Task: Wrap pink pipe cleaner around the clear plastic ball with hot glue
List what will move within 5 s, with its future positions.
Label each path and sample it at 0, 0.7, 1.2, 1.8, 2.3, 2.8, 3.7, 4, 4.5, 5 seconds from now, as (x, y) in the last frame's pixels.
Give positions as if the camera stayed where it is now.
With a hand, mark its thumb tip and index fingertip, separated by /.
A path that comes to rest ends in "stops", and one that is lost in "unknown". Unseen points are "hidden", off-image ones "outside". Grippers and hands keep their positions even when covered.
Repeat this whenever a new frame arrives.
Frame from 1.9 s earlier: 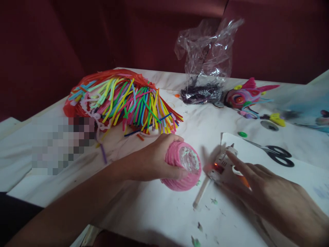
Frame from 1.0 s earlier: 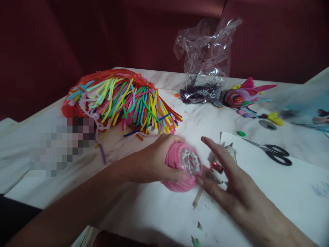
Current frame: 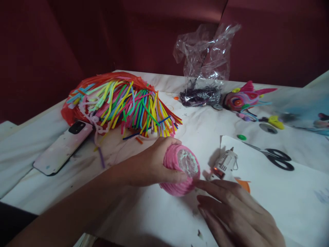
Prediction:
left hand: (189, 181)/(181, 146) (189, 181)/(183, 147) (188, 179)/(183, 149) (188, 181)/(182, 149) (189, 180)/(183, 148) (191, 179)/(185, 151) (190, 171)/(184, 147) (189, 173)/(185, 149) (194, 171)/(183, 146) (189, 168)/(178, 143)
right hand: (212, 204)/(200, 200) (213, 209)/(202, 206) (205, 209)/(192, 203) (203, 213)/(192, 203) (205, 214)/(195, 205) (202, 213)/(191, 200) (206, 212)/(195, 200) (204, 215)/(194, 204) (212, 215)/(199, 203) (275, 184)/(260, 171)

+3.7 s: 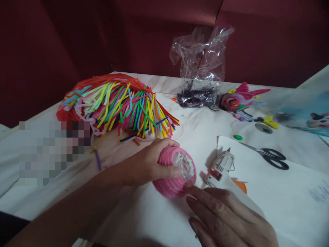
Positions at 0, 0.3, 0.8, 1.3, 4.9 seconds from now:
plastic ball wrapped in pink pipe cleaner: (175, 172) (175, 173) (179, 172) (174, 165) (176, 164)
left hand: (184, 173)/(179, 149) (183, 175)/(180, 151) (188, 173)/(179, 148) (183, 170)/(174, 145) (184, 176)/(174, 139)
right hand: (200, 214)/(189, 203) (198, 218)/(188, 207) (205, 218)/(193, 206) (266, 185)/(253, 172) unknown

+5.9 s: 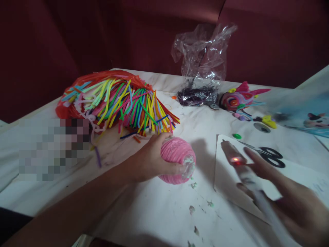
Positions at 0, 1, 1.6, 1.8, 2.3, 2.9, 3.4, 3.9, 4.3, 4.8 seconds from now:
white hot glue gun: (244, 172) (220, 181) stops
left hand: (184, 170)/(176, 140) (181, 174)/(173, 136) (182, 175)/(174, 137) (181, 176)/(174, 138) (182, 174)/(175, 136) (182, 174)/(177, 138) (184, 176)/(180, 139) (184, 175)/(184, 139) (185, 162)/(186, 137) (182, 168)/(185, 136)
right hand: (252, 181)/(249, 151) (202, 172)/(180, 164) (201, 175)/(184, 170) (205, 170)/(189, 167) (181, 155)/(175, 132) (182, 159)/(175, 137) (182, 158)/(174, 134) stops

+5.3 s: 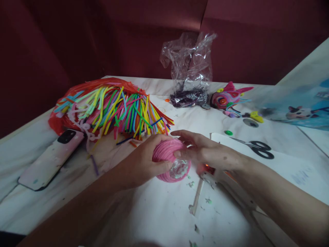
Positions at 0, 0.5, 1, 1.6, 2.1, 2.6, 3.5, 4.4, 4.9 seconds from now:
left hand: (172, 164)/(176, 142) (169, 166)/(173, 146) (166, 165)/(171, 147) (167, 166)/(173, 147) (169, 160)/(165, 139) (170, 168)/(166, 143) (171, 166)/(170, 139) (172, 164)/(174, 139) (170, 163)/(175, 138)
right hand: (174, 153)/(168, 138) (175, 149)/(169, 143) (169, 162)/(166, 135) (172, 165)/(166, 138) (175, 177)/(178, 137) (178, 178)/(174, 137) (180, 167)/(177, 137) (181, 168)/(180, 137) (181, 166)/(179, 136)

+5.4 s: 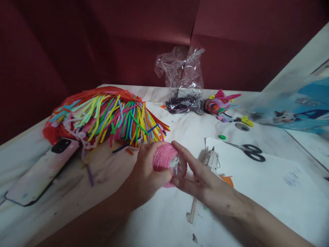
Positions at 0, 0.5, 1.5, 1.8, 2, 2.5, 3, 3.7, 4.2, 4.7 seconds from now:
right hand: (175, 174)/(174, 143) (172, 170)/(173, 142) (170, 170)/(173, 143) (171, 169)/(173, 142) (168, 172)/(174, 140) (171, 170)/(175, 141) (171, 170)/(176, 140) (169, 173)/(177, 140) (169, 172)/(175, 142) (171, 184)/(174, 144)

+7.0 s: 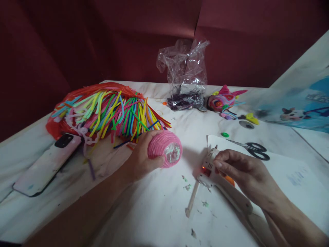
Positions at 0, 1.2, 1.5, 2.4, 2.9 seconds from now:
plastic ball wrapped in pink pipe cleaner: (165, 149) (164, 147) (163, 146) (182, 169) (181, 168)
left hand: (163, 157)/(164, 133) (167, 161)/(161, 132) (166, 157)/(160, 131) (177, 165)/(177, 148) (176, 161)/(176, 146)
right hand: (212, 162)/(216, 170) (193, 177)/(210, 193) (193, 178)/(192, 188) (187, 186)/(193, 147) (189, 189)/(191, 147)

